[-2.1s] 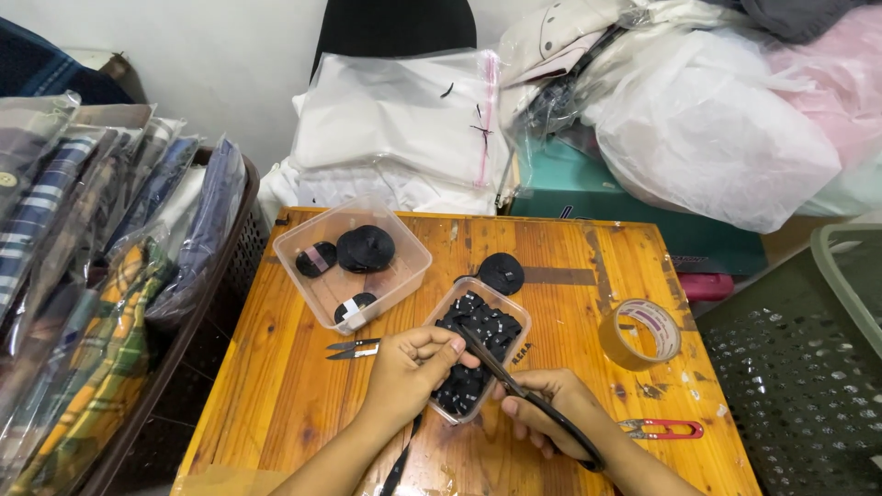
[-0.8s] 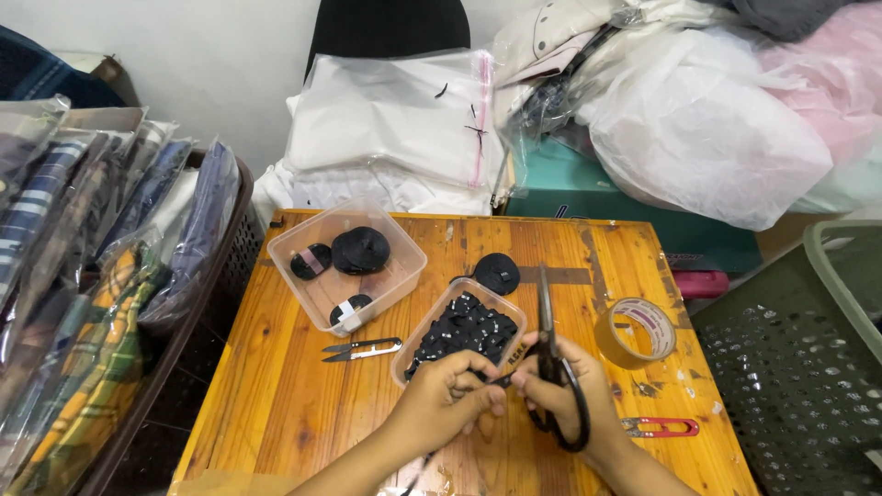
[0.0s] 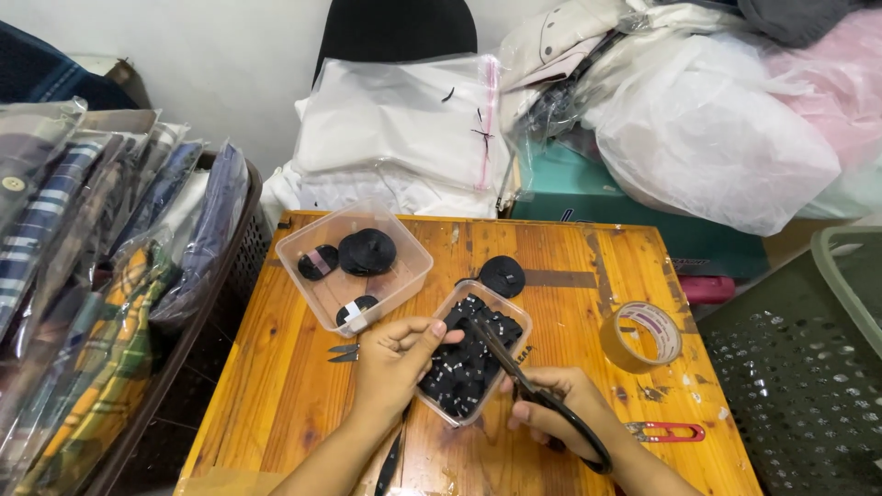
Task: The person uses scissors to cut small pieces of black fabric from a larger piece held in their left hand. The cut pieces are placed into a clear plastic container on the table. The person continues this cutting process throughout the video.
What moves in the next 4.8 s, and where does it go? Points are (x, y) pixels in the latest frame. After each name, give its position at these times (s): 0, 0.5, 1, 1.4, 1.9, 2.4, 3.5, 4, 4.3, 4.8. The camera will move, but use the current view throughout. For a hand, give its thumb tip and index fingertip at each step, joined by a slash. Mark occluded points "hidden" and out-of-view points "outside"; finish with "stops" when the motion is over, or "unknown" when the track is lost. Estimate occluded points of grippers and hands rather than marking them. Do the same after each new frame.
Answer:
large black scissors: (531, 390) (523, 393) (523, 394) (521, 392) (544, 369) (553, 370) (526, 395) (525, 395) (530, 384) (550, 368)
long black fabric strip: (397, 444) (406, 447) (408, 448) (409, 449) (445, 455) (421, 442) (407, 441) (409, 438) (405, 439) (442, 456)
left hand: (441, 324)/(451, 327) (459, 340)/(467, 342) (462, 341)/(470, 344) (459, 337)/(468, 345) (507, 394)/(498, 380) (476, 364)/(484, 364) (463, 343)/(475, 352) (463, 341)/(472, 351) (461, 343)/(462, 342) (506, 398)/(500, 396)
right hand: (511, 406)/(503, 394) (505, 404)/(497, 404) (499, 401)/(500, 415) (496, 404)/(504, 414) (508, 389)/(515, 358) (528, 406)/(514, 358) (502, 405)/(508, 413) (499, 415)/(505, 413) (506, 399)/(504, 395) (512, 390)/(516, 350)

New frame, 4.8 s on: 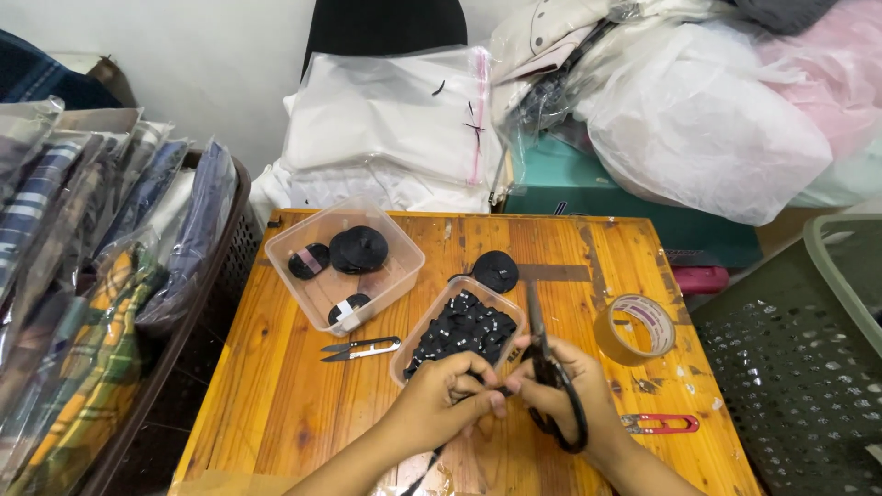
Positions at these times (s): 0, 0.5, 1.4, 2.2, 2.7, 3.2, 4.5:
large black scissors: (544, 362) (555, 360) (521, 386) (520, 386) (540, 366) (557, 351) (519, 386)
long black fabric strip: (437, 453) (405, 434) (405, 429) (412, 426) (449, 451) (500, 369) (407, 428)
left hand: (500, 394)/(494, 392) (461, 352)/(468, 355) (456, 346)/(461, 350) (459, 343)/(459, 353) (504, 393)/(497, 399) (487, 376)/(488, 382) (460, 345)/(463, 350)
right hand: (507, 386)/(509, 345) (535, 409)/(522, 345) (500, 397)/(494, 397) (496, 406)/(500, 401) (504, 388)/(509, 350) (527, 370)/(527, 339) (498, 398)/(511, 412)

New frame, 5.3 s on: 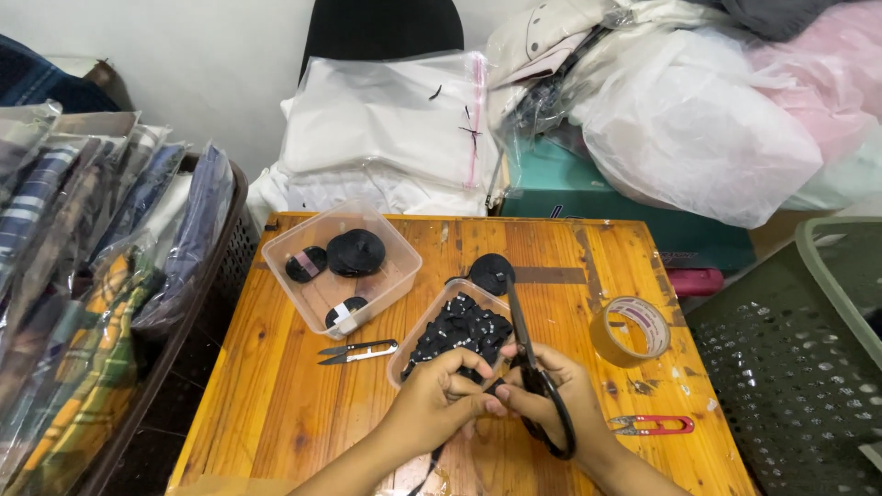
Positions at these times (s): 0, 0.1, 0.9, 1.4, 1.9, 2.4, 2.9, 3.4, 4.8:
large black scissors: (532, 371) (539, 368) (518, 393) (518, 391) (516, 387) (515, 386) (533, 358) (549, 352) (512, 380)
long black fabric strip: (437, 453) (492, 387) (397, 418) (408, 424) (408, 425) (410, 425) (408, 436) (499, 379) (420, 411)
left hand: (498, 398)/(487, 384) (499, 401)/(491, 387) (434, 329)/(436, 329) (453, 344)/(460, 348) (453, 345)/(459, 354) (454, 344)/(457, 349) (468, 352)/(463, 349) (502, 387)/(498, 380) (459, 340)/(466, 346)
right hand: (497, 390)/(501, 355) (502, 384)/(506, 352) (498, 431)/(489, 401) (499, 402)/(495, 402) (497, 393)/(500, 410) (495, 396)/(504, 410) (502, 379)/(502, 343) (513, 367)/(521, 338) (501, 391)/(497, 400)

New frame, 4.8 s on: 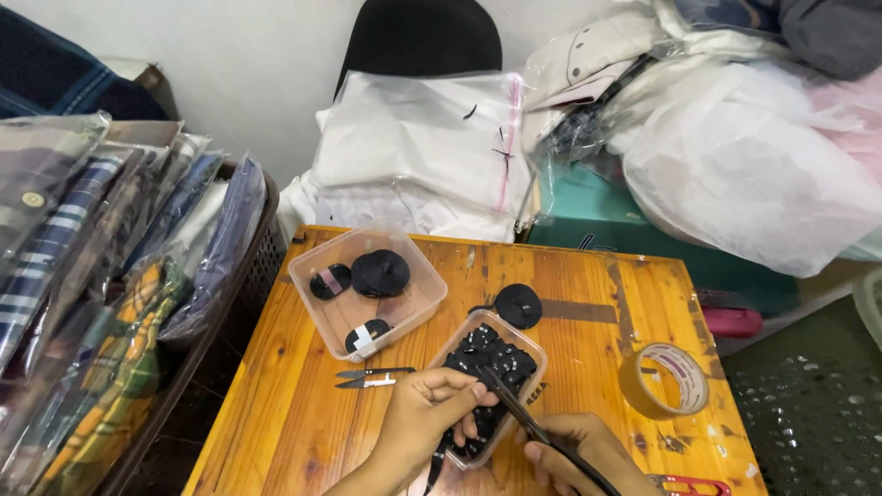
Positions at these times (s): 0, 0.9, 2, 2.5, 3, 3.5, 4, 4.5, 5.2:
large black scissors: (535, 431) (551, 419) (589, 404) (551, 444) (545, 447) (539, 445) (538, 448) (562, 425) (590, 430)
long black fabric strip: (437, 462) (429, 479) (528, 428) (425, 473) (430, 477) (433, 484) (434, 480) (507, 437) outside
left hand: (483, 388)/(489, 393) (488, 395)/(489, 399) (517, 437)/(520, 445) (470, 382)/(473, 383) (475, 384)/(482, 390) (483, 389)/(490, 397) (481, 388)/(488, 396) (508, 421)/(505, 432) (493, 414)/(494, 414)
right hand: (522, 444)/(518, 451) (529, 437)/(521, 405) (548, 416)/(558, 387) (528, 476)/(516, 448) (521, 457)/(512, 452) (514, 450)/(514, 464) (512, 451)/(523, 475) (522, 446)/(531, 397) (585, 487)/(550, 388)

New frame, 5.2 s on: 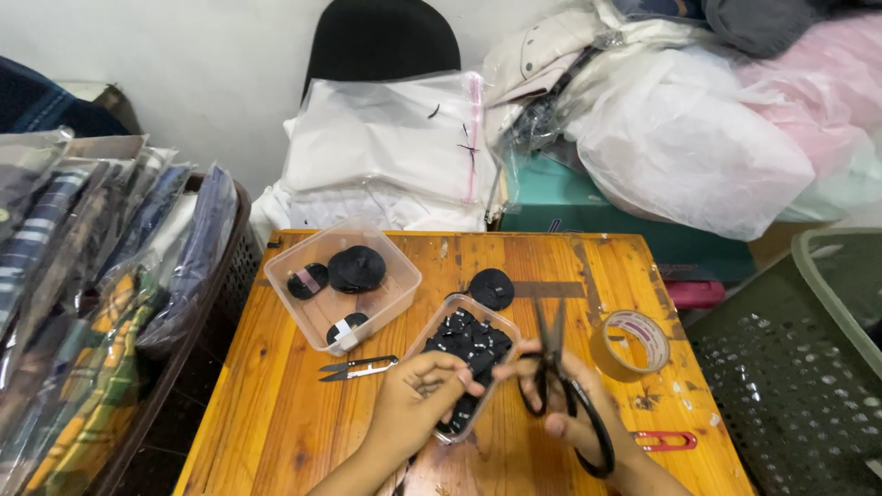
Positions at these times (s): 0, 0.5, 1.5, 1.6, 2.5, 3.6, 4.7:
large black scissors: (554, 375) (520, 407) (516, 405) (515, 406) (562, 362) (517, 406) (536, 380)
long black fabric strip: (404, 471) (412, 442) (417, 449) (417, 448) (505, 387) (410, 452) (436, 477)
left hand: (469, 376)/(471, 377) (444, 352)/(449, 357) (457, 361)/(463, 365) (456, 360)/(461, 366) (492, 397)/(497, 405) (457, 363)/(464, 369) (497, 403)/(492, 409)
right hand: (549, 421)/(518, 345) (499, 419)/(483, 408) (493, 411)/(511, 430) (491, 413)/(508, 433) (523, 381)/(532, 346) (498, 415)/(493, 420) (502, 405)/(505, 360)

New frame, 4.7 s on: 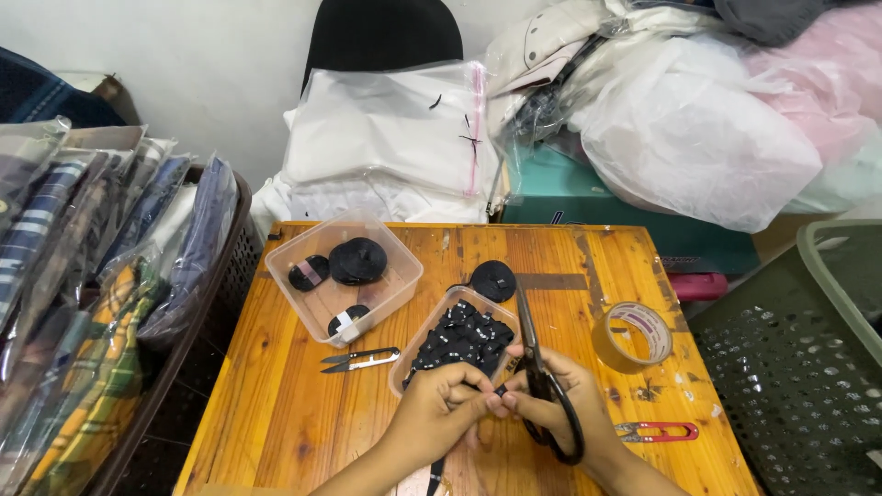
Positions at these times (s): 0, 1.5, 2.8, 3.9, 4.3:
large black scissors: (537, 373) (521, 399) (541, 373) (523, 397) (517, 394)
long black fabric strip: (437, 470) (417, 446) (448, 467) (414, 445) (419, 444)
left hand: (498, 396)/(493, 402) (454, 349)/(463, 350) (502, 398)/(499, 400) (457, 355)/(462, 354) (461, 355)/(466, 362)
right hand: (503, 398)/(506, 353) (501, 411)/(496, 408) (506, 394)/(513, 351) (505, 416)/(493, 400) (499, 406)/(495, 409)

